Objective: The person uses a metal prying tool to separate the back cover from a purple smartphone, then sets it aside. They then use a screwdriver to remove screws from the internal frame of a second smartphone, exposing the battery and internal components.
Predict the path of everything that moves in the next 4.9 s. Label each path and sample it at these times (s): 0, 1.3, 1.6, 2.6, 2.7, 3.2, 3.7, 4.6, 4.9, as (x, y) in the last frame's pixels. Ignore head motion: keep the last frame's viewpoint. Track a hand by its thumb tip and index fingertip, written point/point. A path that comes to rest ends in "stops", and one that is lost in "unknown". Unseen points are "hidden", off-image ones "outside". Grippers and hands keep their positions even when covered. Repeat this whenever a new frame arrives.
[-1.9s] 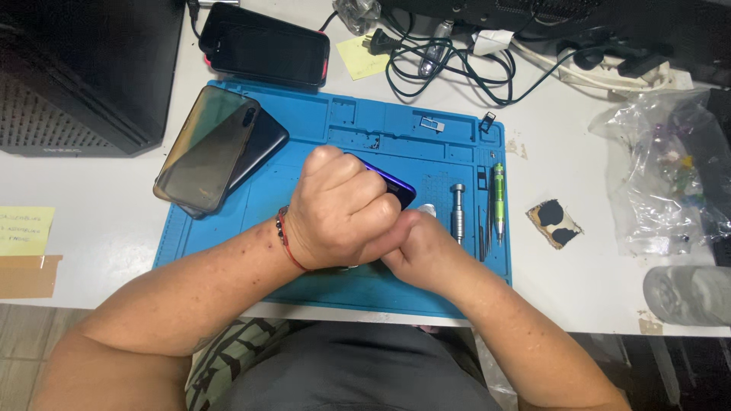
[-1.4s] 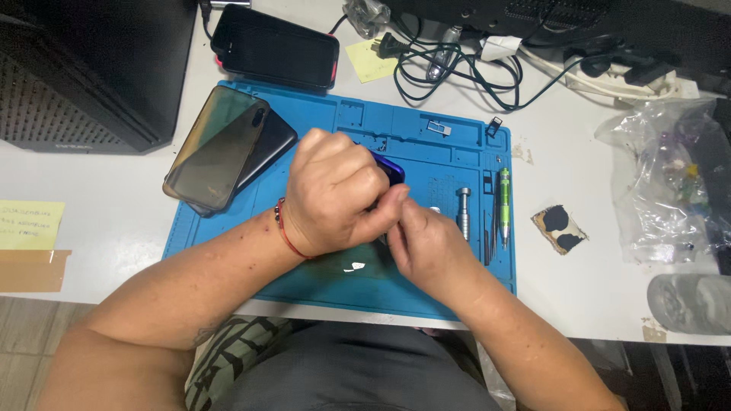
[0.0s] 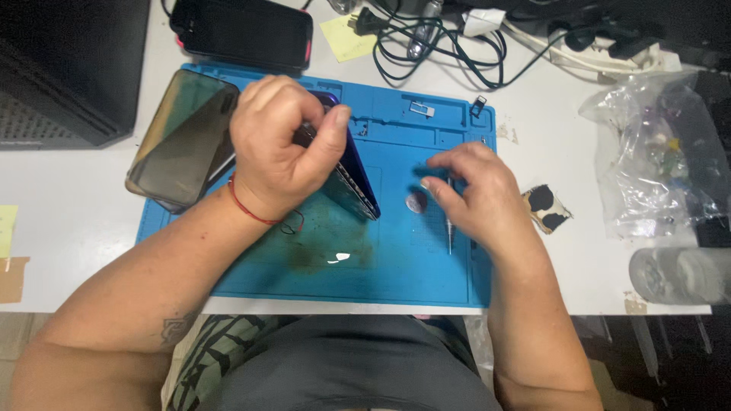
purple phone back cover: (352, 160) (357, 159) (363, 152) (360, 149) (367, 147) (373, 166) (385, 179) (387, 184) (384, 186)
phone body with cracked screen: (343, 177) (347, 183) (360, 191) (351, 178) (358, 173) (374, 192) (386, 192) (385, 197) (383, 197)
small round metal prying tool: (417, 202) (383, 204) (388, 206) (392, 208) (399, 208) (427, 208) (432, 197) (424, 201) (416, 200)
left hand: (342, 108)/(315, 127) (381, 130)/(316, 141) (397, 151)/(329, 161) (365, 124)/(317, 128) (352, 111)/(313, 122) (368, 177)/(347, 167) (385, 196)/(361, 189) (381, 201)/(363, 195) (385, 203)/(363, 197)
right hand: (427, 181)/(428, 163) (389, 212)/(387, 201) (395, 217)/(394, 209) (403, 210)/(410, 216) (413, 217)/(420, 216) (433, 212)/(440, 211) (439, 198)/(438, 193) (430, 215)/(427, 210) (423, 213)/(414, 208)

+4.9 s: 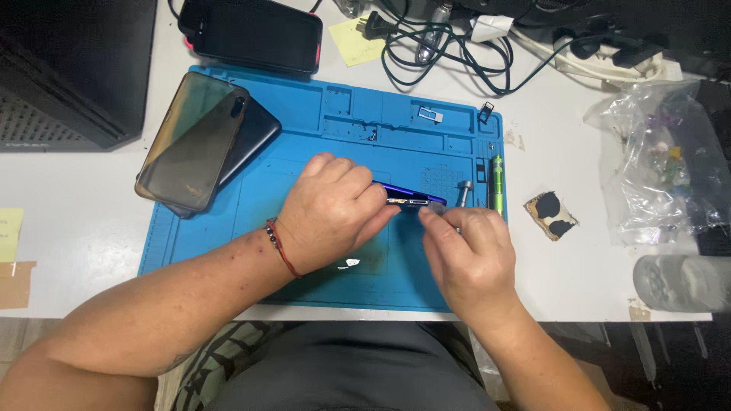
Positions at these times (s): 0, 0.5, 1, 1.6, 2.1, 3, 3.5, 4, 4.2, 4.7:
purple phone back cover: (395, 191) (393, 190) (391, 189) (392, 182) (399, 158) (335, 141) (266, 201) (254, 227) (255, 224) (246, 211)
phone body with cracked screen: (393, 202) (390, 202) (389, 204) (395, 204) (403, 242) (376, 239) stops
yellowed translucent phone case: (193, 142) (193, 142) (193, 142) (193, 142) (193, 142) (193, 142) (178, 138) (175, 140) (175, 140) (183, 133)
dark navy smartphone: (236, 145) (236, 145) (236, 145) (236, 145) (236, 145) (236, 145) (227, 134) (223, 146) (221, 146) (214, 146)
left hand: (396, 208)/(374, 202) (395, 207)/(371, 201) (394, 209)/(371, 201) (401, 209)/(375, 199) (403, 247)/(380, 234) (328, 151)/(317, 130) (251, 199)/(237, 148) (237, 204)/(252, 178) (236, 202)/(247, 180) (218, 189)/(234, 169)
right hand: (434, 218)/(425, 214) (426, 207)/(428, 209) (430, 204)/(428, 205) (435, 190)/(431, 187) (458, 154)/(459, 143) (412, 187)/(419, 175) (443, 199)/(441, 193) (437, 195)/(430, 186) (435, 195)/(428, 183) (433, 199)/(429, 193)

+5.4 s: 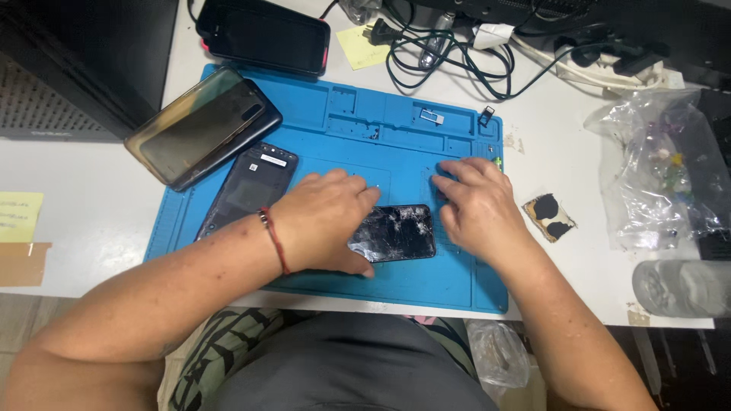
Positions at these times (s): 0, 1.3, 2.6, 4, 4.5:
phone body with cracked screen: (380, 234) (375, 189) (373, 206) (372, 217) (371, 216)
silver screwdriver: hidden hidden hidden (436, 179) (422, 119)
left hand: (366, 275)/(373, 193) (360, 186)/(357, 194) (350, 202)/(344, 213) (368, 225)/(375, 192) (407, 155)/(414, 145)
right hand: (448, 199)/(434, 181) (427, 185)/(432, 139) (412, 186)/(415, 152) (440, 199)/(440, 170) (413, 126)/(416, 119)

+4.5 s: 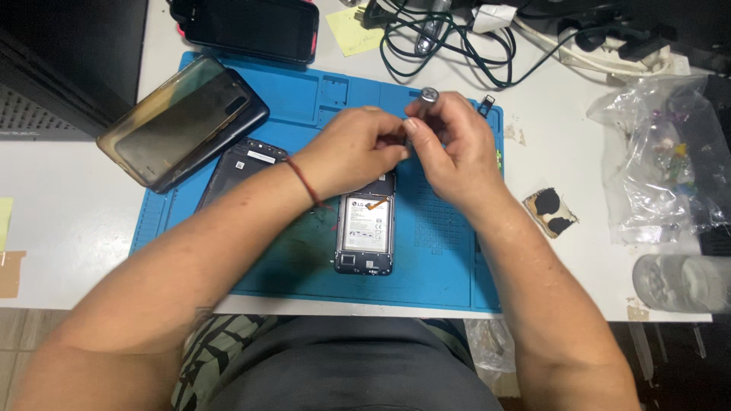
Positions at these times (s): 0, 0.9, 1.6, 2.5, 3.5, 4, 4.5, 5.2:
silver screwdriver: (419, 112) (429, 127) (429, 128) (428, 129) (434, 133) (420, 134) (424, 134) (424, 130)
left hand: (403, 148)/(410, 137) (392, 145)/(407, 139) (392, 147)/(406, 144) (390, 147)/(404, 145) (408, 163)/(409, 149) (414, 164)/(406, 146) (414, 164)/(409, 144) (395, 158)/(406, 133)
right hand: (410, 118)/(412, 110) (409, 139)/(415, 122) (408, 140)/(414, 123) (407, 141)/(413, 122) (406, 138)/(422, 112) (399, 146)/(410, 128) stops

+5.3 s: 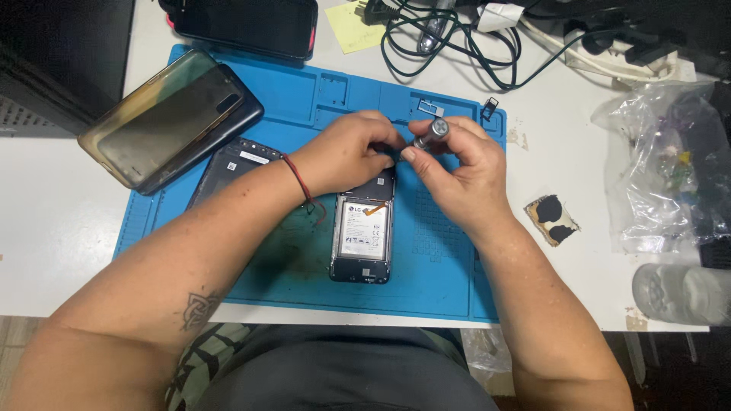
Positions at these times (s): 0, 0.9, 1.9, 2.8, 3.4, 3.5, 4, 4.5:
left hand: (394, 163)/(404, 148) (395, 154)/(396, 155) (386, 164)/(387, 163) (384, 170)/(386, 171) (402, 166)/(414, 159) (405, 168)/(412, 161) (404, 166)/(412, 153) (393, 165)/(406, 148)
right hand: (403, 151)/(414, 129) (415, 146)/(427, 132) (421, 148)/(430, 128) (411, 152)/(422, 134) (418, 155)/(429, 117) (418, 160)/(423, 122) (415, 154)/(416, 111) (406, 152)/(416, 128)

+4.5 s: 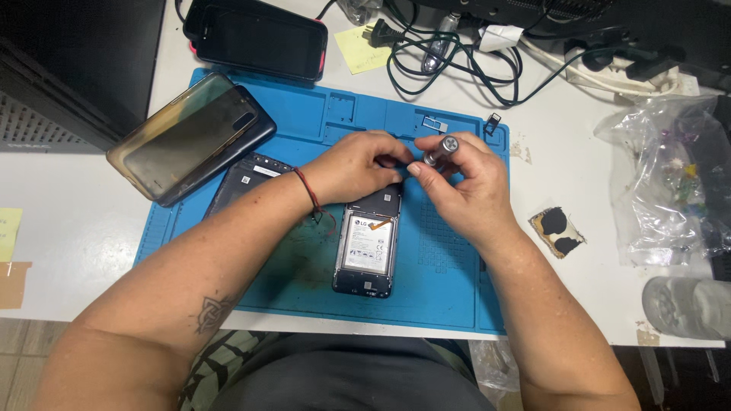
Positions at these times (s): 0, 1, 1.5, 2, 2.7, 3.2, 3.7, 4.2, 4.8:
silver screwdriver: (436, 155) (440, 155) (428, 158) (420, 156) (420, 149) (423, 155) (420, 153) (416, 150) (426, 157)
left hand: (399, 178)/(412, 162) (393, 165)/(392, 162) (382, 176)/(383, 175) (391, 144)/(399, 137) (431, 153)/(426, 146) (433, 154)/(427, 152) (429, 143)/(421, 145) (426, 137)/(421, 141) (429, 144)/(422, 148)
right hand: (411, 166)/(420, 143) (417, 162)/(426, 145) (407, 166)/(415, 148) (398, 166)/(405, 150) (397, 166)/(403, 169) (396, 163)/(419, 115) (394, 162)/(434, 101) (406, 161)/(450, 94) (427, 159)/(439, 112)

